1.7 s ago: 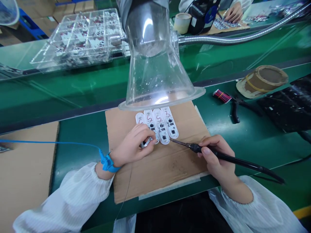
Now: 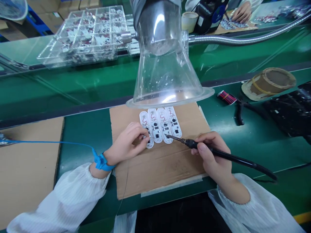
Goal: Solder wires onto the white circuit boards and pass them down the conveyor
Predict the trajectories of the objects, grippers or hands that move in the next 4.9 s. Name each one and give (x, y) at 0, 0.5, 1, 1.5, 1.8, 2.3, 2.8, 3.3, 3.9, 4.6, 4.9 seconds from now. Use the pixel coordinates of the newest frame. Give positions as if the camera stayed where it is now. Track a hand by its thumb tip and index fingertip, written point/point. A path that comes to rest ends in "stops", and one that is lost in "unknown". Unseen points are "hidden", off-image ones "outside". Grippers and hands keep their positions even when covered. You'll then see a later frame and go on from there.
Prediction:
black soldering iron: (204, 148) (198, 150) (197, 150) (196, 150) (196, 150) (198, 151) (187, 153) (187, 154) (184, 155) (183, 154) (181, 155)
thin solder wire: (127, 178) (127, 176) (126, 177) (126, 177) (126, 177) (114, 174) (111, 185) stops
left hand: (148, 138)/(148, 140) (150, 138)/(151, 140) (150, 138)/(150, 141) (150, 138)/(150, 142) (149, 139)/(150, 142) (138, 135)/(142, 137) (138, 144)/(138, 145) (140, 144)/(139, 145) (140, 144)/(139, 146) (139, 145)/(138, 147) (139, 146)/(137, 148)
right hand: (198, 144)/(197, 144) (188, 145)/(189, 146) (188, 146)/(188, 146) (185, 148)/(187, 147) (184, 148)/(185, 146) (189, 147)/(189, 145) (179, 147)/(180, 149) (179, 148)/(179, 149) (175, 150)/(176, 150) (174, 152)/(175, 150) (171, 153)/(173, 151)

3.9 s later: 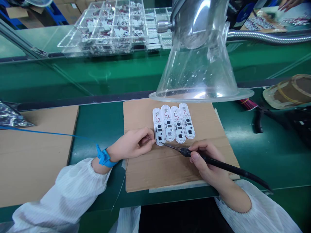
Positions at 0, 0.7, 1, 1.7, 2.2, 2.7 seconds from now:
black soldering iron: (199, 157) (198, 155) (196, 156) outside outside outside
thin solder wire: (123, 179) (123, 179) (123, 180) (147, 137) (144, 131) (123, 148)
left hand: (152, 141)/(151, 142) (151, 142)/(150, 143) (151, 142)/(149, 144) (149, 137)/(144, 138) (148, 133)/(141, 128) (115, 145)/(121, 143)
right hand: (189, 151)/(190, 151) (188, 152)/(189, 151) (186, 153)/(187, 152) outside unknown

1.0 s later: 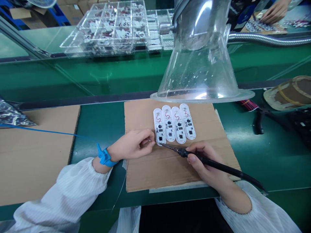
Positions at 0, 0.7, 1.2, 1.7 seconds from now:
black soldering iron: (197, 157) outside outside outside
thin solder wire: (124, 179) (148, 137) (144, 131) (124, 148)
left hand: (152, 142)/(150, 144) (150, 137)/(145, 139) (148, 133)/(142, 129) (116, 145)/(122, 143)
right hand: (186, 154)/(187, 152) outside unknown

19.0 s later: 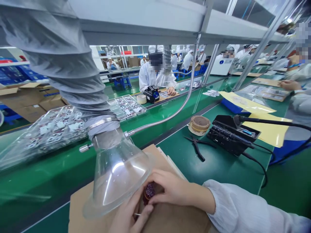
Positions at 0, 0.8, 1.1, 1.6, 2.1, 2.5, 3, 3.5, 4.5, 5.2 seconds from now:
thin solder wire: (139, 215) outside outside outside outside outside outside outside stops
bundle of red and black wires: (149, 192) (141, 199) (140, 198) (139, 199) (139, 200) (137, 199) (135, 204) (136, 207) (140, 204) (139, 204)
black pliers: (196, 144) (192, 147) (159, 188) (162, 185) (155, 193) (157, 195) (156, 196) (152, 203) (159, 200) (154, 204)
left hand: (147, 206)/(147, 184) (146, 201)/(147, 195) (146, 202)/(146, 195) (145, 202)/(146, 196) (145, 203)/(146, 195) (145, 203)/(145, 200) (142, 212)/(147, 200) (146, 213)/(145, 207) (148, 214)/(144, 210) (147, 215)/(143, 211)
right hand: (147, 213)/(143, 190) (193, 148)/(193, 145) (166, 196)/(163, 183) (173, 188)/(161, 178) (172, 193)/(160, 186) (171, 198)/(158, 187) (172, 200)/(159, 189) (172, 203)/(157, 194) (174, 200)/(158, 188) (174, 201)/(159, 192)

